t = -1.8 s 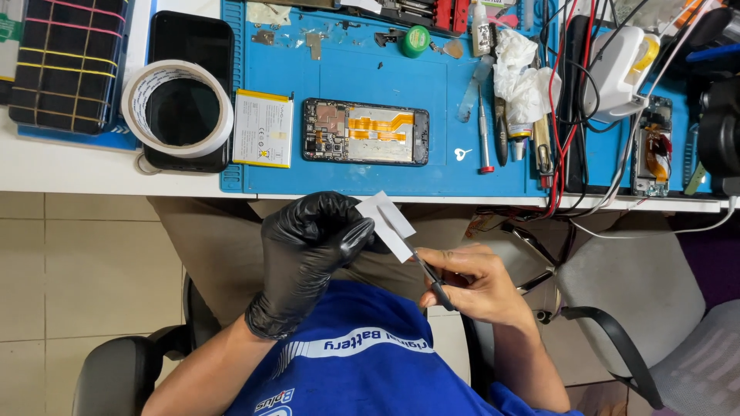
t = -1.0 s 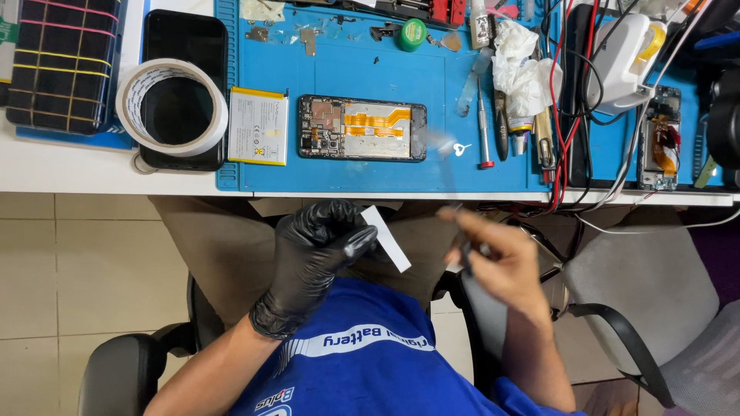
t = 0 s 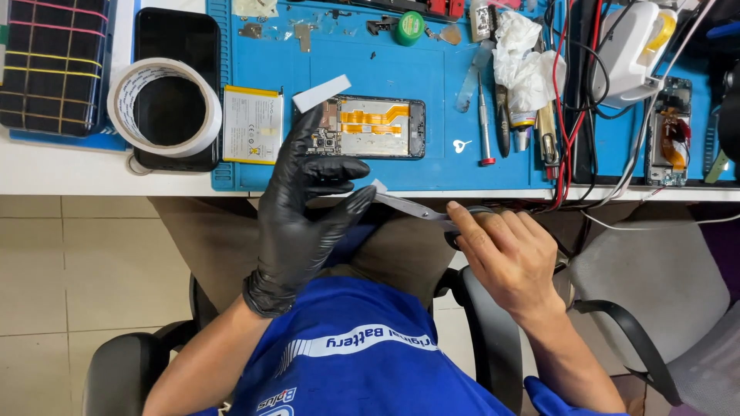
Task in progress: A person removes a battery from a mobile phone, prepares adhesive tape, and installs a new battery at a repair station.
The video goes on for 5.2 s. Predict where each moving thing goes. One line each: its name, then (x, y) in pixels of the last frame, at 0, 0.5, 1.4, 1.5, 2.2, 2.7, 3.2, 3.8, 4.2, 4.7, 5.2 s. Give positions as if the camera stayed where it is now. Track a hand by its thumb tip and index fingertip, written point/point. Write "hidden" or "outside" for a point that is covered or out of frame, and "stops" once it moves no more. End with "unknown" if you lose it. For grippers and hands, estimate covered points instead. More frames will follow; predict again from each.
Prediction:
black-handled scissors: (439, 218) (491, 200) (540, 143) stops
white adhesive tape strip: (321, 94) (282, 69) (303, 102) (299, 104) (310, 117) (295, 127) (295, 148) (300, 143) (301, 143) (296, 146) (283, 152)
white adhesive tape strip: (382, 190) (359, 150) (374, 178) (371, 181) (355, 214) (450, 168) (356, 145) (356, 146) (355, 147) (355, 144) (369, 142)
white adhesive tape strip: hidden (355, 161) (374, 186) (371, 189) (378, 235) (358, 223) (347, 230) (349, 217) (348, 216) (343, 217) (332, 221)
left hand: (373, 191)/(318, 110) (325, 141)/(271, 88) (360, 188)/(297, 125) (357, 194)/(293, 129) (360, 225)/(303, 137) (343, 224)/(289, 143) (334, 231)/(284, 164) (336, 214)/(293, 154) (336, 213)/(293, 154) (329, 214)/(289, 158) (316, 222)/(270, 167)
right hand: (459, 231)/(455, 205) (501, 204)/(498, 176) (400, 175)/(410, 146) (399, 176)/(411, 150) (365, 220)/(354, 173) (456, 160)/(478, 111) (360, 144)/(341, 117) (366, 148)/(345, 129) (363, 149)/(341, 124) (362, 144)/(345, 132) (427, 125)/(386, 97)

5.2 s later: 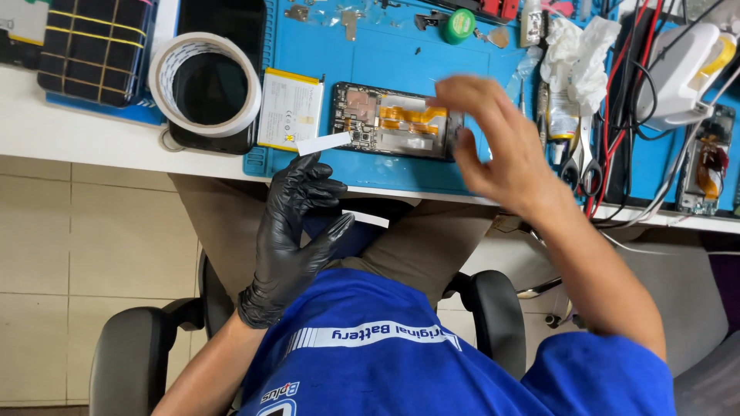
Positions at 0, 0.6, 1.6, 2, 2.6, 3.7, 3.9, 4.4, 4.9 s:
white adhesive tape strip: (324, 143) (330, 141) (357, 151) (357, 148) (353, 70) (397, 51) (401, 48) (434, 45) (365, 64)
white adhesive tape strip: (365, 218) (370, 203) (383, 211) (385, 215) (406, 98) (412, 95) (414, 94) (413, 100) (412, 105)
left hand: (349, 218)/(310, 157) (355, 203)/(319, 155) (367, 207)/(343, 156) (370, 206)/(343, 154) (392, 151)/(358, 87) (424, 141)/(403, 76) (424, 148)/(412, 80) (441, 172)/(437, 85) (406, 162)/(368, 88)
right hand: (474, 130)/(438, 98) (434, 162)/(414, 113) (421, 213)/(424, 184) (406, 230)/(405, 225) (427, 99)/(442, 78) (421, 109)/(435, 84) (420, 109)/(431, 79) (465, 106)/(484, 85) (418, 16)/outside

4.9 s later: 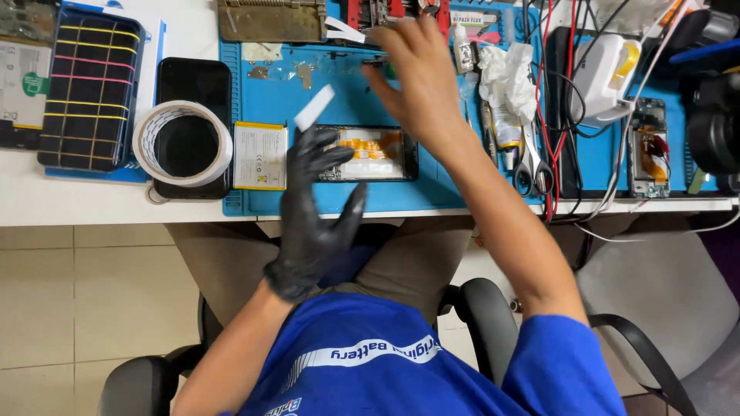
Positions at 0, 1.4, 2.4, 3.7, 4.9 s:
white adhesive tape strip: (313, 107) (250, 196) (252, 206) (285, 193) (372, 195)
white backing paper strip: (345, 28) hidden (379, 20) hidden hidden
left hand: (363, 184)/(319, 127) (295, 252)/(248, 214) (295, 264)/(248, 224) (307, 250)/(280, 209) (344, 238)/(337, 206)
right hand: (363, 61)/(371, 35) (350, 24)/(357, 33) (383, 25)/(388, 41) (356, 23)/(369, 41) (403, 195)/(420, 171)

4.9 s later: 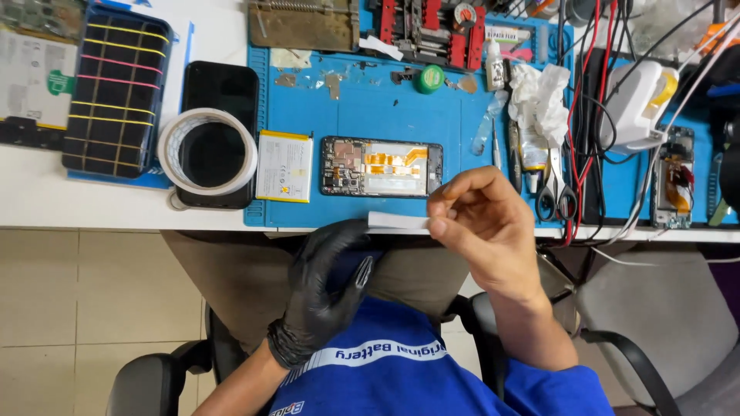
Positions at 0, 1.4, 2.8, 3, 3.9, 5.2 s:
left hand: (366, 260)/(361, 228) (328, 262)/(296, 222) (292, 242)/(281, 221) (299, 238)/(283, 210) (432, 228)/(436, 178) (381, 262)/(391, 235)
right hand: (431, 224)/(451, 200) (386, 41)/(422, 32) (500, 178)/(503, 164) (502, 180)/(506, 164) (522, 178)/(525, 163) (542, 181)/(551, 158)

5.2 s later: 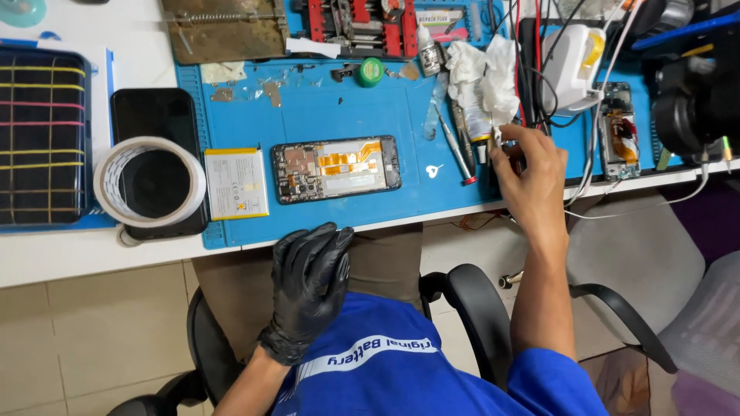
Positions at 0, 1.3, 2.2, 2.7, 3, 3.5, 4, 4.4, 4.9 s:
crumpled white tissue: (498, 83) (465, 113) (445, 124) stops
black tweezers: hidden hidden (511, 76) (567, 86) (489, 130) (382, 189) (389, 192) stops
left hand: (350, 260)/(354, 232) (348, 253)/(361, 235) (350, 251)/(362, 234) (347, 249)/(358, 228) (365, 234)/(373, 204) (369, 213)/(352, 175) stops
right hand: (495, 154)/(499, 131) (484, 144)/(478, 116) (500, 69)/(510, 65) (576, 40)/(559, 62) (613, 107)/(590, 125) (378, 190)/(391, 192) stops

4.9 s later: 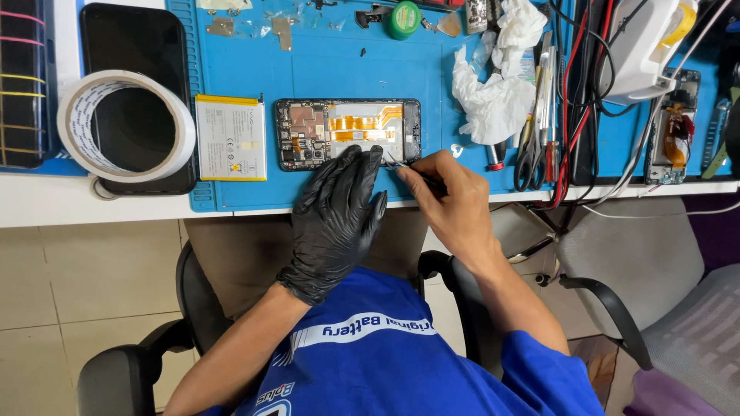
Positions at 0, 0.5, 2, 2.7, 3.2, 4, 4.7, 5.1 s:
black tweezers: (414, 171) (414, 170) hidden hidden hidden (416, 121) (403, 113) (404, 113)
left hand: (388, 191)/(377, 151) (389, 189)/(378, 150) (139, 266)/(100, 265) (243, 102)/(226, 93) (263, 197)/(247, 182) (366, 132)/(367, 85) (368, 124)/(375, 70) (368, 120)/(375, 68)
right hand: (400, 170)/(413, 172) (404, 170)/(418, 174) (569, 79)/(565, 65) (512, 133)/(514, 120) (586, 91)/(590, 78) (424, 130)/(426, 105) (384, 110)/(405, 115) (385, 108)/(405, 113)

